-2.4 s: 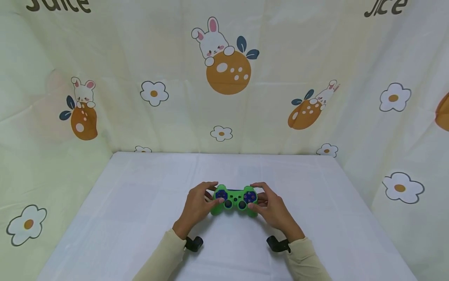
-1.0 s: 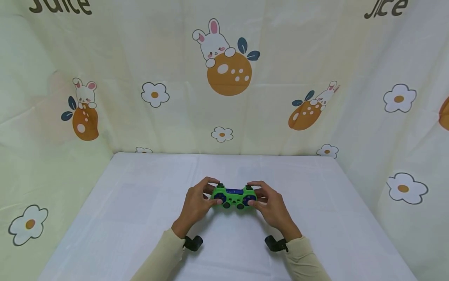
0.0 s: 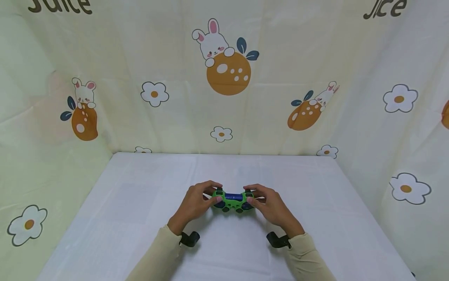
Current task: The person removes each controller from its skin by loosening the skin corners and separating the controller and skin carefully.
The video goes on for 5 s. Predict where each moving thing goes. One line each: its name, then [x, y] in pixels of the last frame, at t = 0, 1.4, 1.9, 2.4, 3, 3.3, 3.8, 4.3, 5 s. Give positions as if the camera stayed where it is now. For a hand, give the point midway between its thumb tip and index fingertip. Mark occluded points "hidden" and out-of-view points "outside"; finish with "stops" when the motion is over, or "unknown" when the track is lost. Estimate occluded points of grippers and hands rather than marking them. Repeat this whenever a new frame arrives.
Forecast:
left hand: [230, 191] [230, 205] [235, 206] [233, 204] stops
right hand: [251, 192] [250, 204] [249, 200] [242, 200] [243, 204] [245, 204] [246, 203] [250, 204] [250, 203]

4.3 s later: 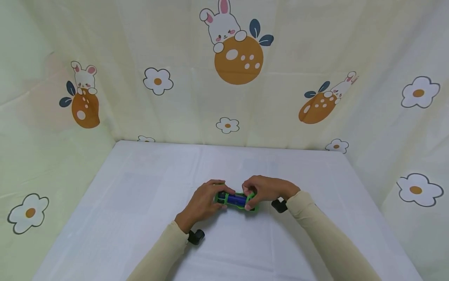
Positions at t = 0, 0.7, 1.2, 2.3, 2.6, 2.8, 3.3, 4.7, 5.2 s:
left hand: [237, 199] [238, 198] [238, 197] [237, 196] [236, 196] [236, 196] [240, 195] [247, 194] [242, 195]
right hand: [256, 201] [256, 200] [259, 203] [265, 216] [266, 218] [265, 213] [260, 201] [255, 199] [255, 200]

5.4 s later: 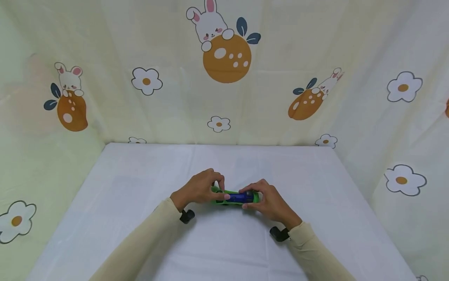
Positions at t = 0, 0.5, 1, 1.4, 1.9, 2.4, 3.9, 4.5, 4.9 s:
blue game controller: [236, 197] [238, 198] [236, 197] [236, 197] [235, 196] [235, 197] [230, 189] [227, 192] [226, 195]
green silicone controller skin: [236, 203] [237, 204] [235, 203] [233, 202] [233, 201] [232, 202] [230, 196] [227, 196] [226, 198]
left hand: [232, 194] [233, 194] [231, 193] [225, 199] [224, 201] [221, 204] [221, 189] [216, 188] [217, 191]
right hand: [247, 198] [248, 199] [249, 198] [248, 197] [247, 197] [247, 197] [247, 186] [251, 189] [252, 194]

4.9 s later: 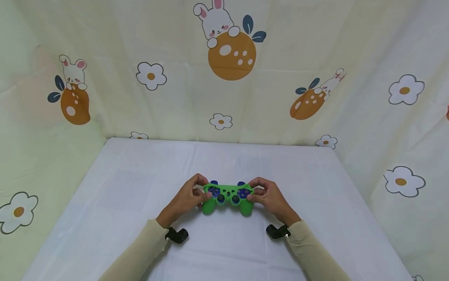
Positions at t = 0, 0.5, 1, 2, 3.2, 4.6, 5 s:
left hand: [219, 188] [218, 190] [218, 189] [230, 188] [218, 190] [216, 193] [216, 194]

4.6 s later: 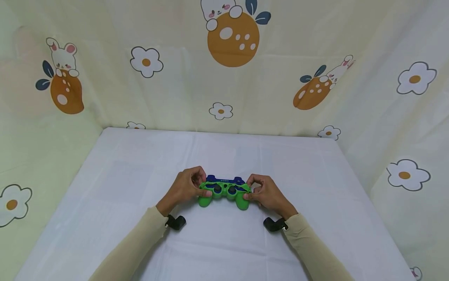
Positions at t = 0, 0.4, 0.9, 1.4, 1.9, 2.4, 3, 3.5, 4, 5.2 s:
blue game controller: [224, 183] [224, 183] [224, 183] [224, 183] [224, 184] [224, 184] [217, 182] stops
right hand: [251, 191] [251, 192] [250, 194] [250, 195] [251, 195] [245, 186] [221, 185] [223, 182] [224, 181] [223, 188]

